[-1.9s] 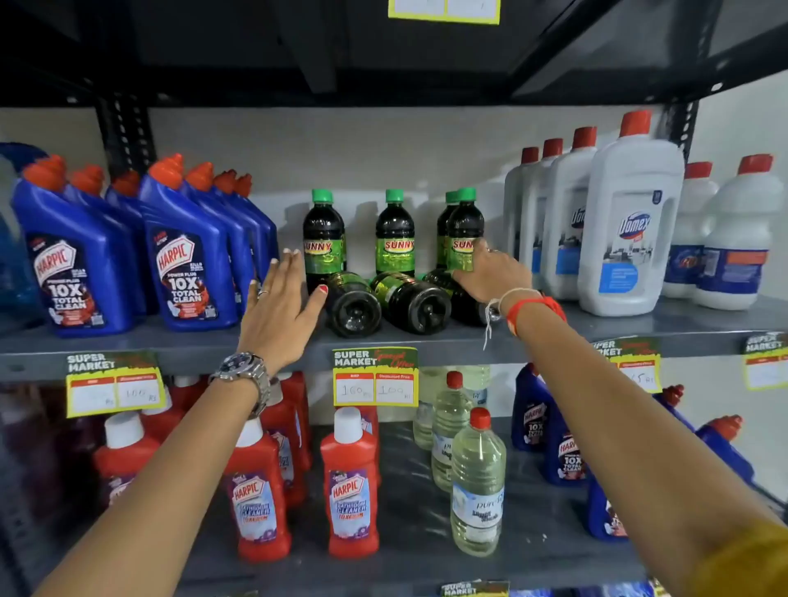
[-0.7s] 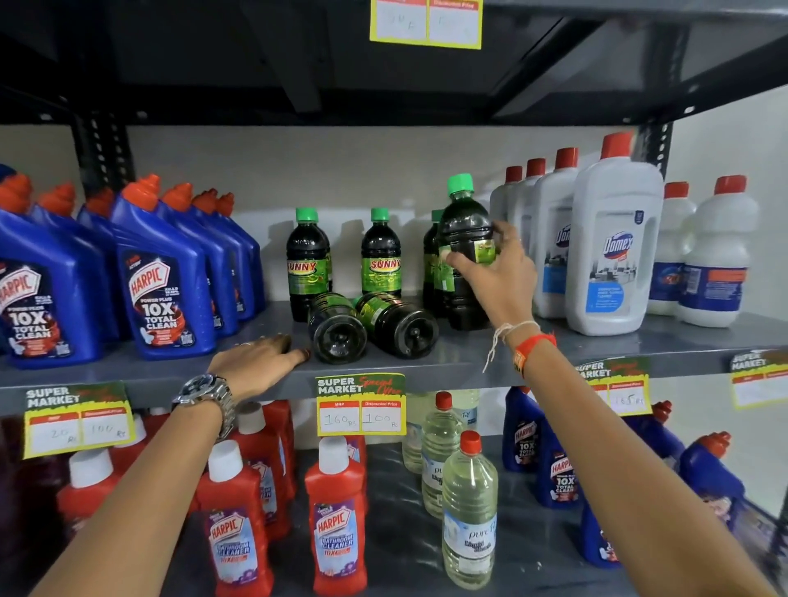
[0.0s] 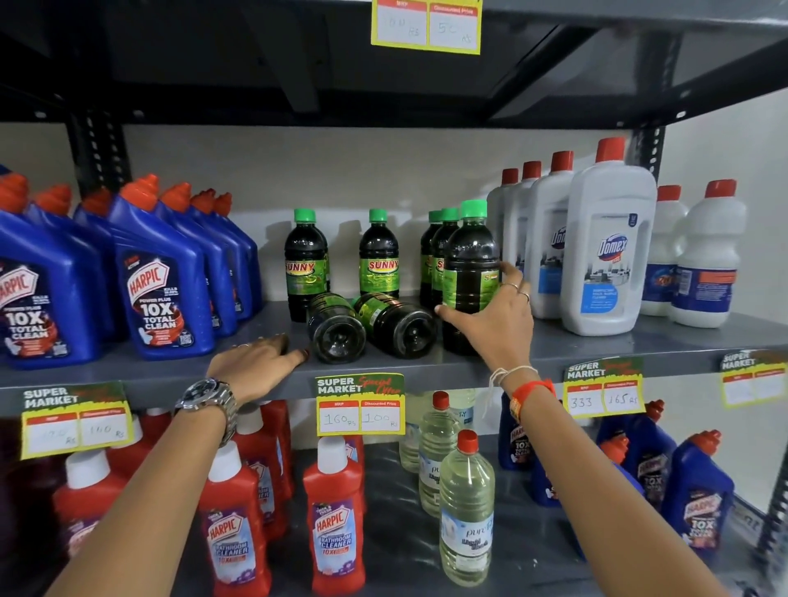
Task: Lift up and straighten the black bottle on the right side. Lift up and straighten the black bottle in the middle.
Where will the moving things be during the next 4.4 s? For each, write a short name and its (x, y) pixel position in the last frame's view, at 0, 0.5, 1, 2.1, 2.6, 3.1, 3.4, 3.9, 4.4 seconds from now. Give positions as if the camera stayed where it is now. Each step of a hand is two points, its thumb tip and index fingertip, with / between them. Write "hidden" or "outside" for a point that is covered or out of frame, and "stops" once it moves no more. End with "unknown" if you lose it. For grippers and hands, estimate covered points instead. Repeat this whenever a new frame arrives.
black Sunny bottle with green cap: (396, 324) (396, 324) (396, 324) (396, 324) (396, 324) (390, 273) (391, 262) (384, 280) (385, 279)
left hand: (295, 355)/(295, 343) (283, 375)/(294, 347) (293, 359)/(296, 346) (304, 349)/(288, 345) (289, 367)/(294, 352) (306, 352)/(293, 348) (297, 359)/(296, 351) (300, 357)/(289, 354) (303, 351)/(290, 354)
right hand: (437, 307)/(497, 266) (436, 305)/(498, 276) (456, 306)/(488, 280) (371, 279)/(387, 246) (356, 317)/(376, 305) (362, 272)/(399, 243) (366, 270)/(410, 233) (347, 288)/(415, 238) (363, 274)/(424, 236)

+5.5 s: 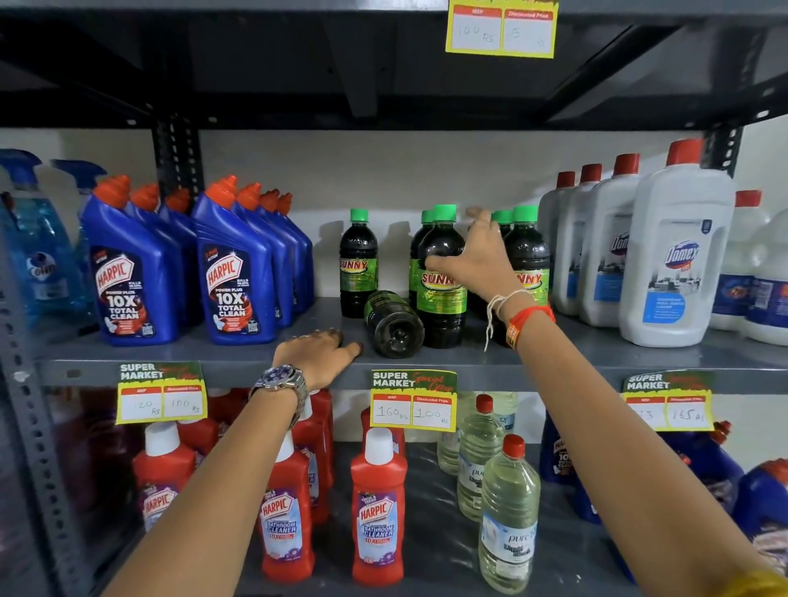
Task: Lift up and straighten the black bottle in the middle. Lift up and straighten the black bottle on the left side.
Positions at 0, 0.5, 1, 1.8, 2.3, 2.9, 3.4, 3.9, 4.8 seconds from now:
black Sunny bottle with green cap: (393, 324) (392, 322) (388, 325) (361, 271) (355, 277) stops
left hand: (356, 348)/(346, 345) (335, 354)/(342, 331) (342, 348)/(331, 340) (339, 348)/(330, 340) (340, 348)/(329, 342) (340, 347)/(332, 338) (342, 349)/(335, 331) (345, 341)/(322, 302) (375, 327)/(345, 306)
right hand: (425, 262)/(464, 218) (360, 308)/(371, 283) (359, 304)/(373, 289) (340, 267)/(375, 225) (327, 291)/(387, 240) (324, 293)/(384, 261) (342, 298)/(375, 274) (444, 300)/(467, 286) (428, 321)/(455, 292)

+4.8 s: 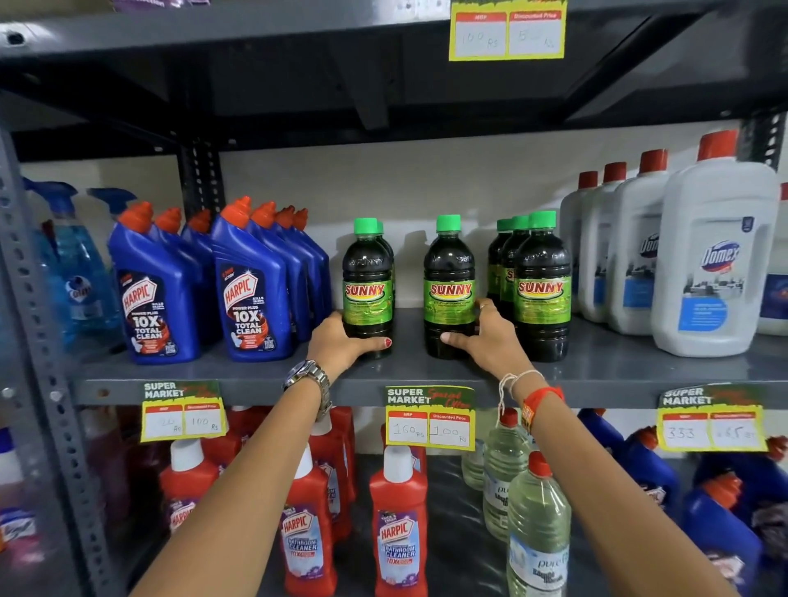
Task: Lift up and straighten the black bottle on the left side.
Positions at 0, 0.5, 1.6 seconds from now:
left hand: (389, 341)/(359, 320) (395, 339)/(333, 304) (366, 365)/(328, 377)
right hand: (444, 334)/(471, 303) (516, 292)/(526, 285) (520, 328)/(564, 302)

